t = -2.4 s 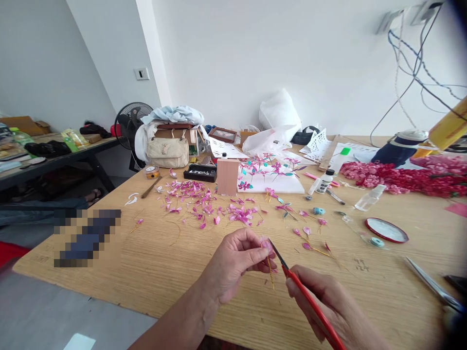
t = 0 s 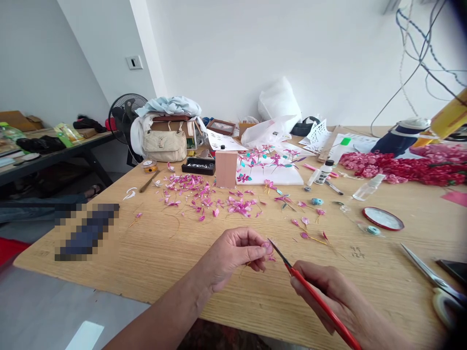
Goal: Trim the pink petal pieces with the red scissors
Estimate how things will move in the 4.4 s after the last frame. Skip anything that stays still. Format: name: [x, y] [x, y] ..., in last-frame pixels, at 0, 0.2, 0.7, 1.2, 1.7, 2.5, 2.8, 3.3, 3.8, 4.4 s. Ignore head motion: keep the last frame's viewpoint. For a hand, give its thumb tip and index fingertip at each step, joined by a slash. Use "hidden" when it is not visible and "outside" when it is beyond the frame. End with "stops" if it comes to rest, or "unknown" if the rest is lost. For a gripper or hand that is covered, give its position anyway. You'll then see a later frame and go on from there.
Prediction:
red-handled scissors: [304, 283] [303, 285] [301, 283] [303, 283] [305, 288] [309, 293] [310, 291] [306, 241] [286, 235] [304, 244]
pink petal on yellow wire stem: [267, 248] [267, 246] [271, 250] [270, 251] [268, 253] [267, 256] [265, 255] [279, 245] stops
left hand: [271, 251]/[269, 253] [272, 248]/[268, 250] [276, 253]/[272, 254] [276, 255]/[272, 255] [273, 257]/[269, 257] [269, 253]/[261, 251] [268, 252]/[260, 250] [284, 246]/[274, 248] [282, 250]/[277, 246] [267, 228]/[263, 219]
right hand: [285, 274]/[303, 301] [286, 277]/[302, 307] [285, 274]/[299, 303] [283, 274]/[306, 305] [284, 282]/[301, 308] [286, 286]/[313, 316] [290, 282]/[311, 311] [279, 244]/[286, 246] [280, 247]/[288, 249] [277, 246]/[284, 245]

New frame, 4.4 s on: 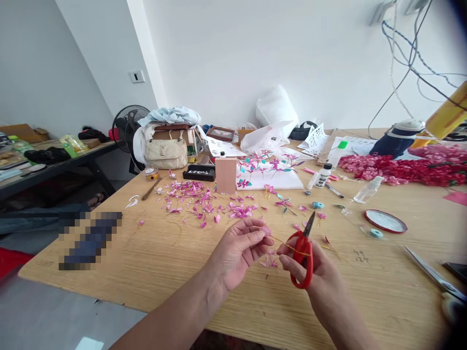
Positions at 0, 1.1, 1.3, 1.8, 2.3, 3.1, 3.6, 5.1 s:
red-handled scissors: [304, 249] [316, 269] [307, 263] [298, 268] [319, 248] [306, 253] [298, 237] [344, 279]
pink petal on yellow wire stem: [280, 250] [285, 244] [277, 242] [268, 249] [275, 244] [292, 246] [287, 240] [288, 228]
left hand: [266, 233]/[262, 225] [271, 238]/[266, 238] [267, 231]/[265, 225] [282, 243]/[275, 248] [283, 235]/[277, 239] [274, 237]/[271, 241] [274, 246]/[276, 249] [276, 228]/[283, 231]
right hand: [277, 251]/[285, 250] [302, 263]/[311, 295] [292, 257]/[305, 292] [279, 265]/[298, 283] [287, 248]/[298, 242] [293, 247]/[295, 248] [284, 239]/[286, 238] [325, 266]/[346, 289]

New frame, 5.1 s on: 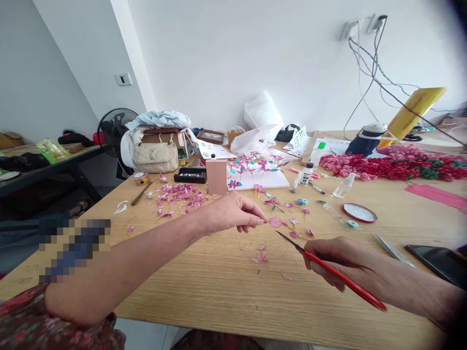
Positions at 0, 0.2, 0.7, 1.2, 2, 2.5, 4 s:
red-handled scissors: [325, 265] [330, 263] [335, 263] [337, 264] [339, 267] [340, 267] [305, 225]
pink petal on yellow wire stem: [275, 223] [279, 223] [281, 226] [284, 231] [285, 231] [285, 231] [287, 241]
left hand: [264, 223]/[270, 226] [270, 226]/[278, 227] [270, 231]/[278, 230] [270, 234]/[281, 234] [271, 237]/[279, 234] [273, 239]/[280, 235] [275, 236]/[280, 243]
right hand: [308, 255]/[326, 274] [315, 257]/[328, 285] [327, 263]/[326, 284] [327, 270]/[330, 284] [321, 271]/[336, 291] [322, 272]/[335, 291] [284, 238]/[295, 235]

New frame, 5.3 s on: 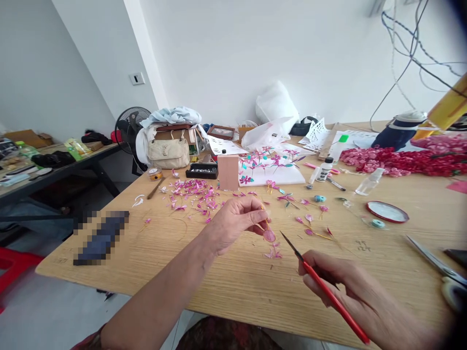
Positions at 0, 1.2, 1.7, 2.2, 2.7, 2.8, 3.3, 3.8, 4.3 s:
red-handled scissors: [317, 279] [315, 283] [316, 284] [315, 285] [318, 290] [318, 290] [318, 289] [318, 286] [321, 286]
pink petal on yellow wire stem: [269, 235] [273, 241] [272, 244] [275, 246] [278, 251] stops
left hand: [273, 213]/[269, 222] [280, 221]/[275, 230] [283, 223]/[277, 232] [283, 223]/[278, 234] [288, 228]/[282, 238] [289, 228]/[282, 239] [286, 229]/[281, 238] [283, 227]/[279, 237] [280, 225]/[276, 235]
right hand: [298, 267]/[310, 292] [303, 272]/[313, 296] [307, 274]/[316, 297] [304, 276]/[315, 300] [304, 279]/[318, 306] [305, 281]/[320, 309] [307, 282]/[321, 306] [308, 280]/[321, 303] [308, 281]/[322, 302]

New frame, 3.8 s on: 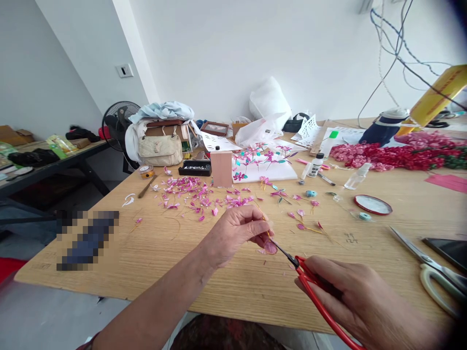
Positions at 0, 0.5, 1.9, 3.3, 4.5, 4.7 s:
red-handled scissors: [309, 280] [312, 280] [312, 281] [299, 221] [298, 220] [338, 192]
pink petal on yellow wire stem: [270, 247] [269, 246] [274, 250] [274, 227] [281, 222] [285, 219]
left hand: [275, 223]/[271, 233] [272, 221]/[269, 232] [277, 225]/[269, 232] [270, 210]/[265, 217] [286, 223]/[279, 228] unknown
right hand: [300, 275]/[311, 296] [300, 275]/[312, 295] [298, 275]/[312, 298] [279, 227]/[283, 225] [299, 216]/[297, 219] [317, 196]/[319, 195]

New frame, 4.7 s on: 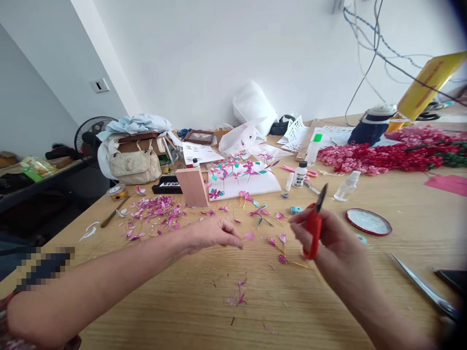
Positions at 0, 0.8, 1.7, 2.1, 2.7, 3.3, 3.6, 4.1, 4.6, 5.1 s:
red-handled scissors: [315, 222] [355, 206] [390, 202] [393, 202] [380, 202] [377, 203] [376, 202] [373, 201] [315, 216] [290, 235]
pink petal on yellow wire stem: [253, 261] [275, 238] [288, 195] [297, 198] [302, 203] [302, 203] [302, 203] [302, 203] hidden hidden
pink petal on yellow wire stem: [264, 212] [264, 212] [264, 212] [264, 212] [264, 212] [273, 205] [278, 201] [286, 194] [277, 218] [258, 244]
right hand: [290, 227]/[293, 225] [327, 206]/[336, 205] [353, 199]/[362, 199] [357, 197]/[366, 199] [349, 199]/[359, 200] [347, 200]/[357, 200] [347, 200]/[356, 201] [343, 201]/[353, 201] [296, 223]/[296, 215] [256, 244]/[267, 231]

